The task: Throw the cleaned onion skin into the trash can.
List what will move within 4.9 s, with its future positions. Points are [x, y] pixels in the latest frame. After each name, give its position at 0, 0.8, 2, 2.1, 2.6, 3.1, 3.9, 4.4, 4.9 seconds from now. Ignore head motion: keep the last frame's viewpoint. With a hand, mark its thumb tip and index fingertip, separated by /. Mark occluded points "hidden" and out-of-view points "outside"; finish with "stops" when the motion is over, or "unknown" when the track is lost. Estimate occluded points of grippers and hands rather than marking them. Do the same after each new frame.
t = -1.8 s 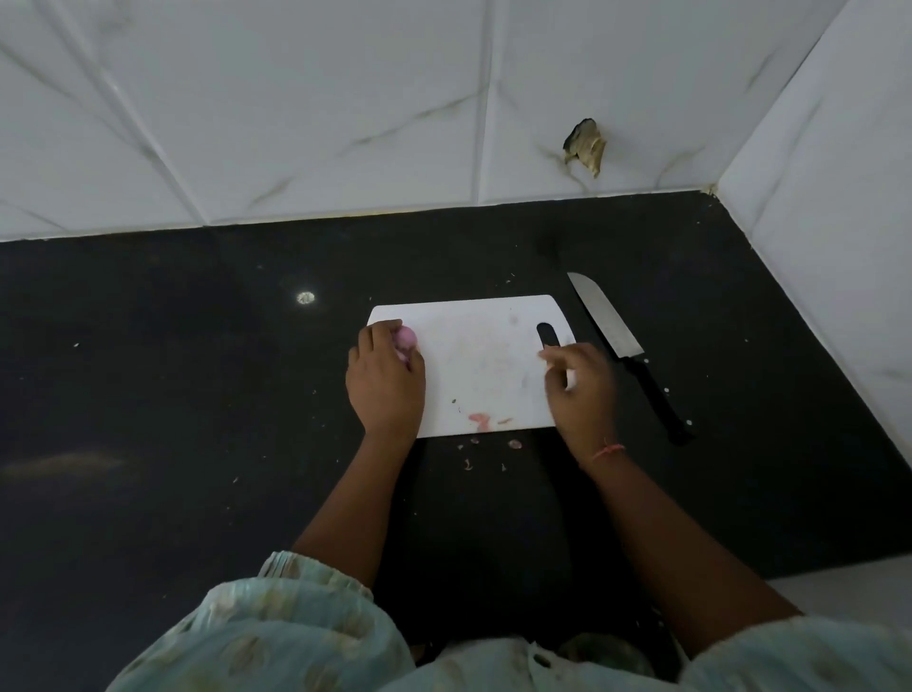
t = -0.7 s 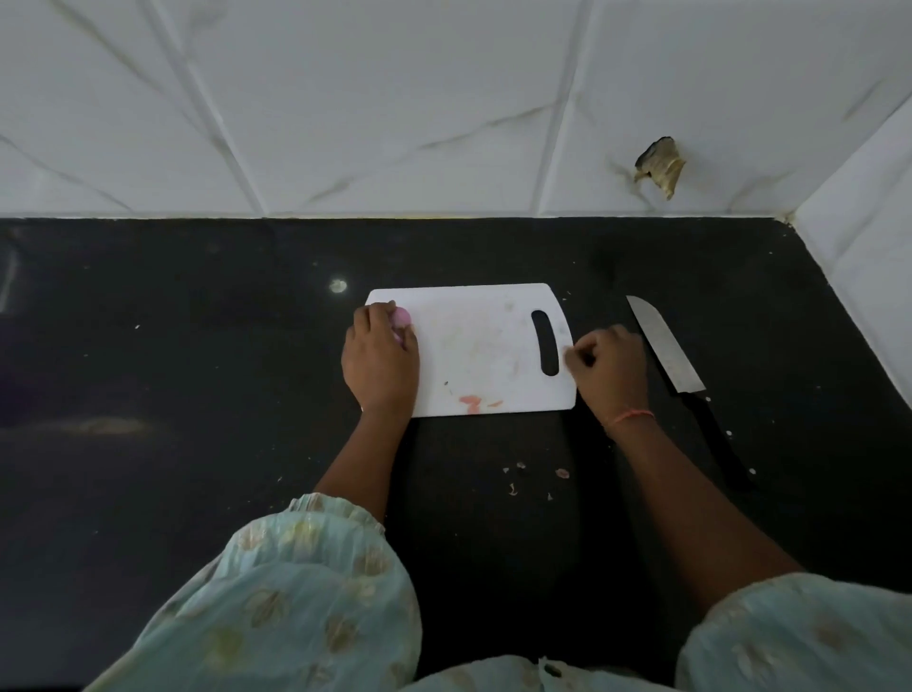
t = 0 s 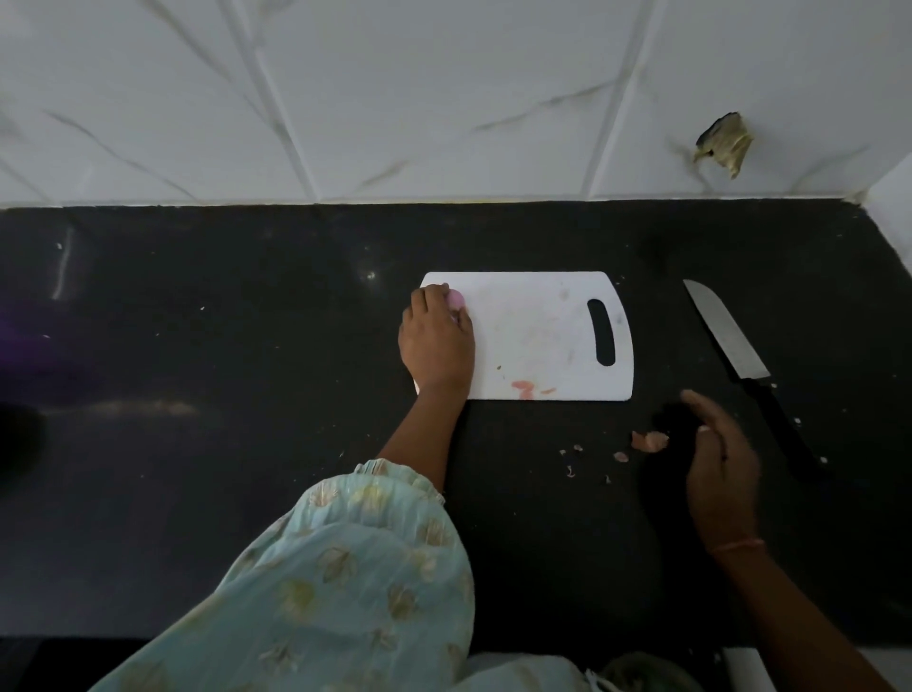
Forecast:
onion skin scraps: [647, 442] [557, 451] hidden hidden [499, 456] [508, 467] [523, 484] [502, 492] [475, 502]
left hand: [457, 309]/[445, 295] [460, 317]/[443, 295] [411, 405]/[409, 372] [412, 404]/[410, 369] [413, 404]/[412, 368] [435, 420]/[442, 381] [425, 423]/[431, 384] [509, 446]/[553, 441] [474, 442]/[479, 475]
right hand: [696, 428]/[682, 395] [595, 441]/[563, 413] [467, 402]/[456, 376] [454, 396]/[446, 367] [565, 440]/[555, 414] [462, 458]/[476, 410] [545, 493]/[526, 484] [602, 532]/[625, 501] [595, 485]/[594, 447]

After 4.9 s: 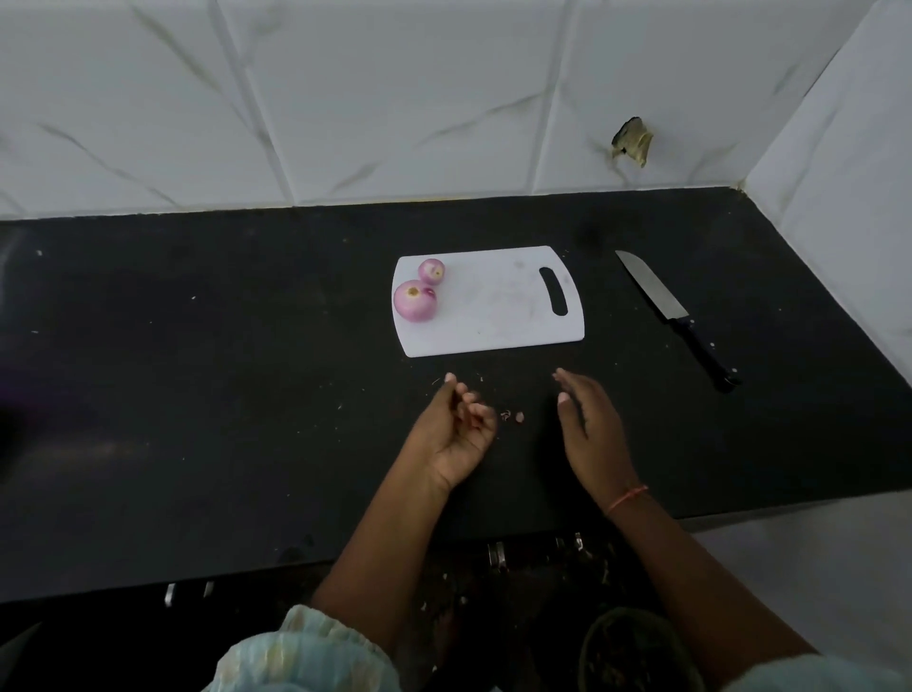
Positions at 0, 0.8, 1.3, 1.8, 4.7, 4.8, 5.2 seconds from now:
onion skin scraps: [465, 415] [406, 457] [516, 463] hidden hidden hidden hidden
left hand: [459, 373]/[466, 390] [400, 427]/[405, 423] [507, 438]/[541, 427] [746, 529]/[790, 546] outside outside [573, 319]/[583, 315]
right hand: [561, 395]/[557, 368] [528, 462]/[500, 448] [607, 435]/[593, 435] [767, 549]/[736, 536] unknown

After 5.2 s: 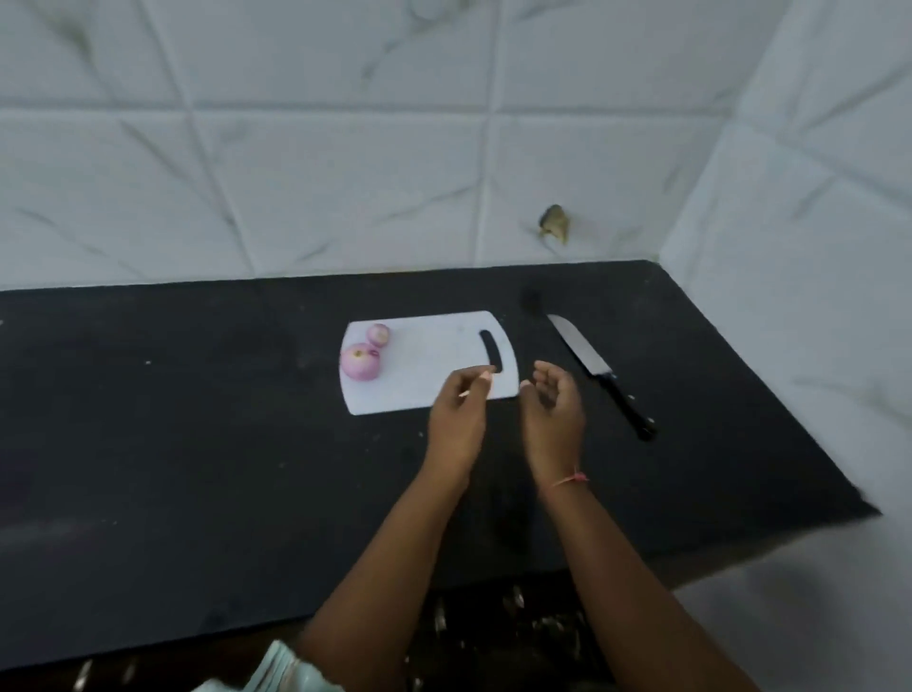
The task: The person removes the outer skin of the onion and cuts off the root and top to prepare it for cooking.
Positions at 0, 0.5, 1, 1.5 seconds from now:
black-handled knife: [603, 375] [603, 375] [598, 370] [580, 365]
left hand: [485, 373]/[495, 369] [374, 384]/[345, 349] [389, 369]/[358, 343] [399, 367]/[356, 342]
right hand: [527, 383]/[534, 364] [472, 387]/[469, 382] [559, 378]/[583, 366] [575, 363]/[586, 366]

